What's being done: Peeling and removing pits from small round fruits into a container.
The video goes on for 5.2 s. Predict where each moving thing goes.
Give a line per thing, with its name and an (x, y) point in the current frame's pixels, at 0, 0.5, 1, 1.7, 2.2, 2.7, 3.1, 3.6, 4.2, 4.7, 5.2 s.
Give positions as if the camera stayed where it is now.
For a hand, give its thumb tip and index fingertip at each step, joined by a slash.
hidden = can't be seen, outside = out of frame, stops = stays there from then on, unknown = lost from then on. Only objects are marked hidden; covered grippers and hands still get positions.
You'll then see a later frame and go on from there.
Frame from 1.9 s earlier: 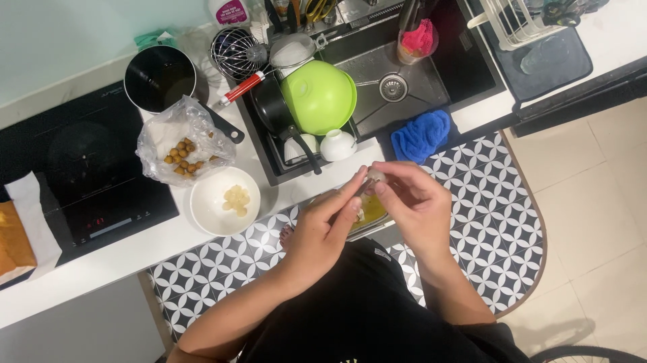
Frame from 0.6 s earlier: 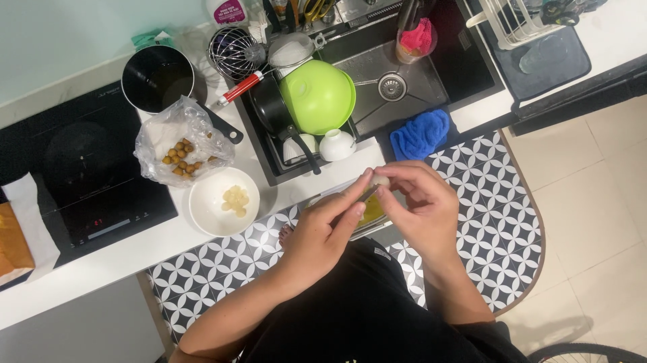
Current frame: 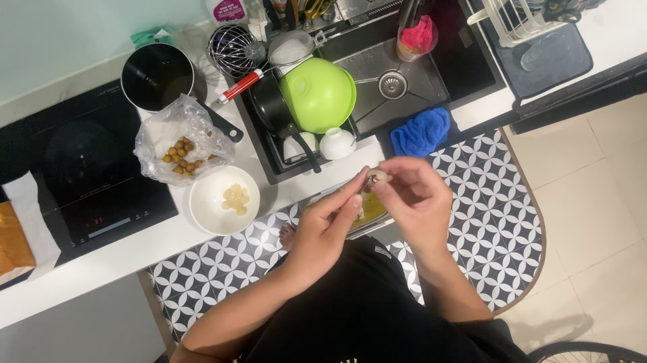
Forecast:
small paring knife: (362, 190) (362, 190) (358, 191) (343, 182) (360, 186) (360, 188) (351, 185) (354, 186) hidden hidden (229, 219)
peeled translucent longan: (377, 177) (380, 178) (374, 180) (360, 184) (372, 169) (372, 174) (367, 169) (366, 175) (368, 178) (378, 189) (288, 190)
left hand: (359, 200)/(366, 170) (361, 201)/(368, 168) (353, 199)/(366, 171) (348, 189)/(357, 161) (359, 196)/(366, 172) (355, 203)/(364, 177) (354, 195)/(356, 170) (351, 200)/(355, 163) (353, 206)/(362, 167) (356, 204)/(362, 178) (242, 210)/(233, 193)
right hand: (379, 183)/(383, 167) (380, 187)/(382, 167) (378, 191)/(380, 170) (369, 190)/(356, 181) (374, 179)/(369, 163) (377, 176)/(376, 165) (371, 178)/(374, 164) (365, 184)/(368, 165) (370, 179)/(371, 171) (378, 185)/(378, 180) (285, 195)/(283, 180)

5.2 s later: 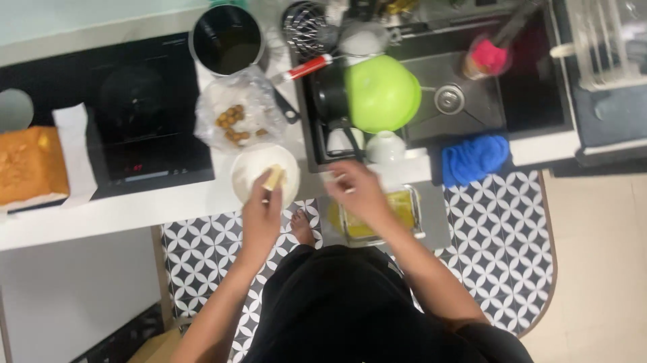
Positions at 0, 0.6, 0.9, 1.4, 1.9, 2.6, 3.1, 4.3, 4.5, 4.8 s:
small paring knife: (267, 197) (187, 216) (191, 214) (213, 200) (374, 207) (439, 225) (432, 225) (416, 206) (414, 204) (449, 231)
brown-skinned longan: hidden hidden hidden (238, 124) (392, 190) (455, 215) (456, 214) (449, 212) (451, 218) (451, 221)
left hand: (282, 191)/(275, 171) (190, 223)/(186, 210) (192, 222)/(188, 208) (213, 210)/(210, 193) (369, 221)/(380, 185) (432, 237)/(452, 208) (431, 232)/(446, 210) (385, 221)/(389, 207) (410, 210)/(420, 193) (434, 240)/(463, 213)
right hand: (326, 185)/(327, 169) (255, 129)/(247, 116) (252, 143)/(254, 123) (244, 129)/(236, 121) (389, 204)/(395, 180) (446, 225)/(461, 214) (448, 219)/(464, 215) (462, 219)/(452, 204) (465, 223)/(455, 201) (464, 224)/(449, 212)

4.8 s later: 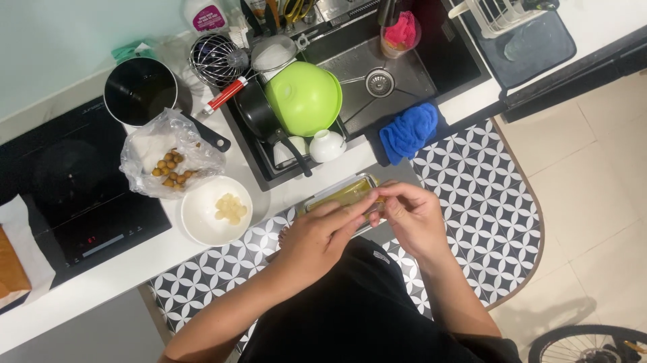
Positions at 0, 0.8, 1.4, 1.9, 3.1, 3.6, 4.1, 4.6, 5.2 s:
small paring knife: (370, 211) (365, 219) (357, 210) hidden hidden hidden (363, 201) (360, 200) (356, 199)
brown-skinned longan: (381, 201) (378, 206) (372, 198) (375, 203) (374, 201) (378, 189) (378, 188) (375, 191) (369, 188)
left hand: (361, 223)/(376, 191) (356, 225)/(370, 198) (354, 222)/(363, 194) (355, 220)/(367, 195) (353, 212)/(362, 199) (352, 207)/(348, 202) (362, 211)/(372, 182) (358, 211)/(367, 183) (355, 208)/(360, 177)
right hand: (392, 200)/(377, 193) (377, 205)/(362, 197) (371, 209)/(370, 188) (373, 213)/(372, 176) (378, 207)/(367, 186) (381, 196)/(382, 183) (379, 198)/(384, 179) (372, 198)/(377, 183) (370, 199)/(372, 181)

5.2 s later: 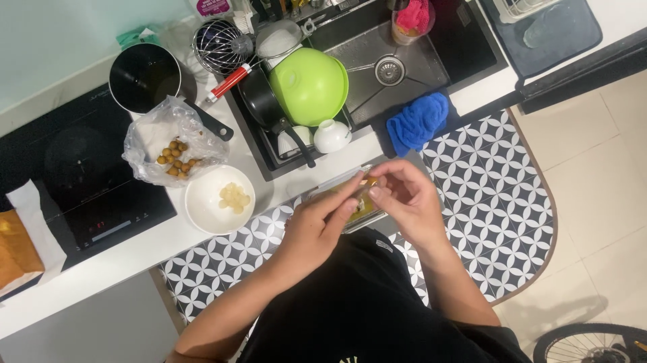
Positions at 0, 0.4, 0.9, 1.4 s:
left hand: (355, 203)/(361, 172) (358, 207)/(358, 167) (357, 205)/(366, 183) (353, 205)/(363, 188)
right hand: (372, 194)/(374, 175) (373, 196)/(379, 177) (374, 198)/(380, 178) (372, 203)/(378, 188)

